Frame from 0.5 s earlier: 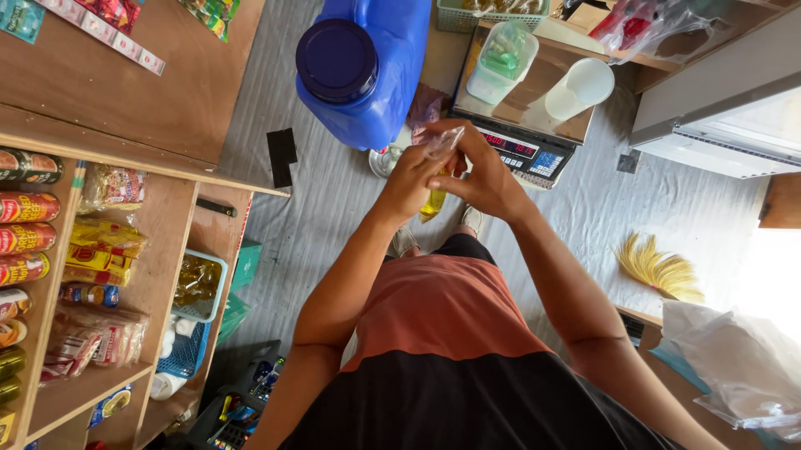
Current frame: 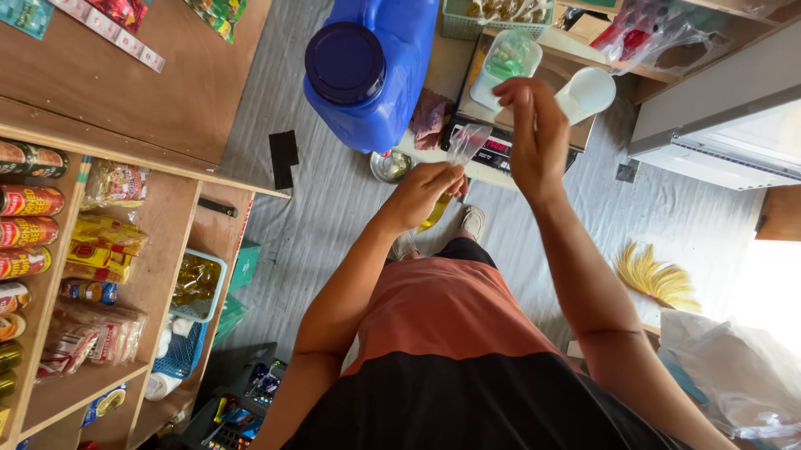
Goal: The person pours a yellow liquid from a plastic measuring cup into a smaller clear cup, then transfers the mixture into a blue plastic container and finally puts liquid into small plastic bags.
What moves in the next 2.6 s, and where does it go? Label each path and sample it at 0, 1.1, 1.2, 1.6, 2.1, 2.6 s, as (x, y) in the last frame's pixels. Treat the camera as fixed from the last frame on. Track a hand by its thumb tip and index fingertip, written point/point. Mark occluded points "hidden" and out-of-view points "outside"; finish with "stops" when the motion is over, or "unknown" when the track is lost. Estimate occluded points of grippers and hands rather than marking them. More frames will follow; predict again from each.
small clear plastic bag of yellow liquid: (446, 191) (449, 186) (449, 186) (424, 174) (420, 191) (426, 204)
left hand: (459, 168)/(455, 191) (458, 197)/(457, 187) (453, 196)/(454, 180) (452, 184)/(435, 161) (444, 202)/(433, 175) (438, 209)/(443, 185)
right hand: (500, 102)/(483, 113) (453, 190)/(470, 187) (450, 180)/(468, 182) (433, 174)/(435, 177) (430, 185)/(430, 184) (436, 184)/(439, 182)

